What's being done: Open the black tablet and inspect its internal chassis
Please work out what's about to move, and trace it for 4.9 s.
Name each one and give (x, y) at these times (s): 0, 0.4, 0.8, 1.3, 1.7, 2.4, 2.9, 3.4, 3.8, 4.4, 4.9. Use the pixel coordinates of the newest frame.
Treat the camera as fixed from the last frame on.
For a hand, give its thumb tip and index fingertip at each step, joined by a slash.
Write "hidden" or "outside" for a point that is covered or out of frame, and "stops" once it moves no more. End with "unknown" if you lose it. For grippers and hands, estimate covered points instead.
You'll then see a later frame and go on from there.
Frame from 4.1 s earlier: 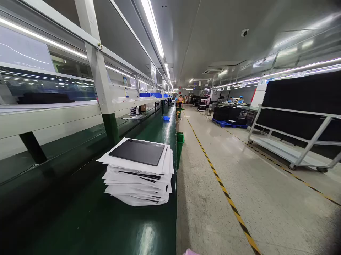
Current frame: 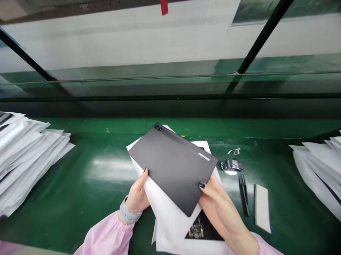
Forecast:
black tablet chassis: (173, 167) (165, 177) (163, 172) (163, 172) (165, 174) (167, 180) (168, 184) (175, 190) (186, 187) (184, 188) (186, 190)
white foam sheet: (168, 216) (149, 217) (149, 218) (150, 219) (142, 217) (137, 214) (135, 212) (139, 210) (150, 210) (151, 210) (151, 213)
left hand: (150, 171)/(160, 171) (140, 166)/(159, 168) unknown
right hand: (200, 180)/(195, 160) (194, 199)/(173, 199) (190, 199)/(178, 200) (188, 199)/(176, 203) (203, 184)/(194, 176) (197, 185)/(196, 178) (194, 183)/(189, 170) (195, 181)/(188, 175) (201, 178)/(196, 174) stops

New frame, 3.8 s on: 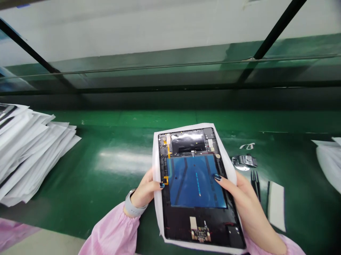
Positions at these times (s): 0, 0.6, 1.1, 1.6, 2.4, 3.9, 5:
black tablet chassis: (196, 184) (194, 184) (196, 186) (198, 189) (197, 193) (188, 193) (202, 190)
white foam sheet: (158, 205) (159, 205) (159, 208) (161, 206) (157, 207) (152, 196) (171, 194)
left hand: (165, 185)/(169, 172) (166, 183)/(169, 172) (164, 183)/(166, 169) (162, 185)/(166, 177) (159, 185)/(162, 169) (154, 174)/(154, 168) (172, 161)/(168, 160)
right hand: (214, 175)/(207, 170) (213, 177)/(205, 171) (215, 176)/(207, 169) (221, 180)/(209, 170) (220, 182)/(210, 177) (215, 175)/(205, 167) (235, 186)/(228, 191)

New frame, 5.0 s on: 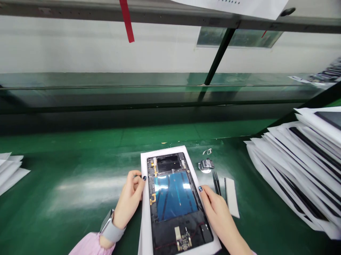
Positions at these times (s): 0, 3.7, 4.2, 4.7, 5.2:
black tablet chassis: (175, 200) hidden hidden (183, 246) (183, 246)
white foam sheet: (147, 212) hidden (212, 249) stops
black tablet chassis: (331, 119) (331, 119) (167, 180) (168, 188) (163, 184)
white foam sheet: (314, 122) (314, 122) (129, 167) (136, 211) (169, 233)

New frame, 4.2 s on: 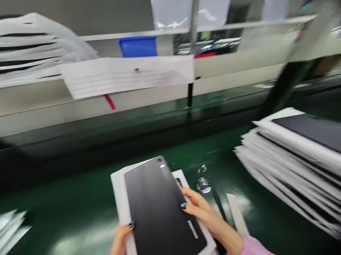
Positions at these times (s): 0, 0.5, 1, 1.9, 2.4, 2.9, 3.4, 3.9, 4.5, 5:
black tablet chassis: (160, 209) (172, 221) (170, 218) (154, 228) (151, 225) (157, 227) (160, 229) (159, 228) (160, 231) (160, 226)
white foam sheet: (121, 202) outside outside (122, 241) (121, 241) (123, 253) outside outside outside outside
curled clear film with small black parts: (204, 185) (204, 185) (204, 185) (204, 185) (199, 187) (200, 190) stops
left hand: (140, 211)/(144, 207) (131, 210)/(148, 207) (136, 218)/(139, 215) (137, 221)/(138, 223) (139, 223)/(135, 222) (139, 223)/(136, 220) (139, 221)/(137, 220) (140, 221)/(137, 220) (141, 221)/(138, 220) (138, 219)/(137, 219)
right hand: (181, 207)/(177, 198) (174, 206)/(175, 216) (184, 197)/(182, 204) (203, 180)/(198, 176) (204, 179)/(201, 180) (199, 178)/(207, 190) (202, 182)/(208, 190) (200, 180)/(210, 191) (199, 182)/(196, 182) (197, 183)/(194, 184)

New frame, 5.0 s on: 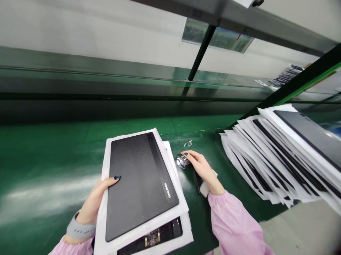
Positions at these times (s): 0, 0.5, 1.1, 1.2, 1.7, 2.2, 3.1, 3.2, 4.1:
black tablet chassis: (139, 183) (139, 185) (140, 184) (139, 185) (140, 183) (141, 183) (139, 178) (139, 177) (143, 190)
white foam sheet: (102, 211) (103, 214) (103, 216) (103, 217) (104, 216) (104, 217) (145, 227) (144, 227) (105, 222)
curled clear film with small black parts: (183, 161) (183, 163) (183, 163) (183, 162) (183, 162) (183, 162) (197, 152) stops
left hand: (121, 180)/(119, 179) (120, 179)/(123, 175) (122, 178)/(120, 178) (122, 178)/(119, 178) (122, 178)/(123, 175) (123, 178)/(124, 172) (119, 175)/(124, 174) (118, 174)/(122, 174) (97, 199)/(124, 183)
right hand: (185, 155)/(180, 155) (184, 155)/(183, 154) (183, 154)/(185, 154) (183, 154)/(185, 155) (183, 154)/(187, 156) (182, 154)/(184, 156) (173, 162)/(167, 168) (168, 166)/(163, 168) (164, 178)/(157, 170)

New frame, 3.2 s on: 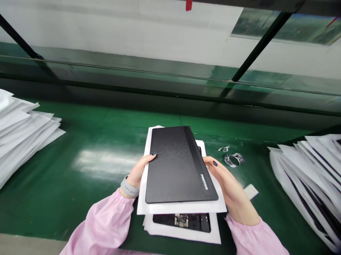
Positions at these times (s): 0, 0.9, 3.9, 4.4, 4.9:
black tablet chassis: (177, 164) (185, 176) (189, 183) (191, 182) (171, 171)
white foam sheet: (180, 208) (154, 188) (161, 159) (163, 157) (141, 150)
left hand: (159, 156)/(161, 158) (156, 168)/(169, 164) unknown
right hand: (209, 162)/(201, 163) (203, 172)/(195, 163) (221, 171)/(207, 173) (222, 169)/(216, 175) (224, 168)/(210, 186)

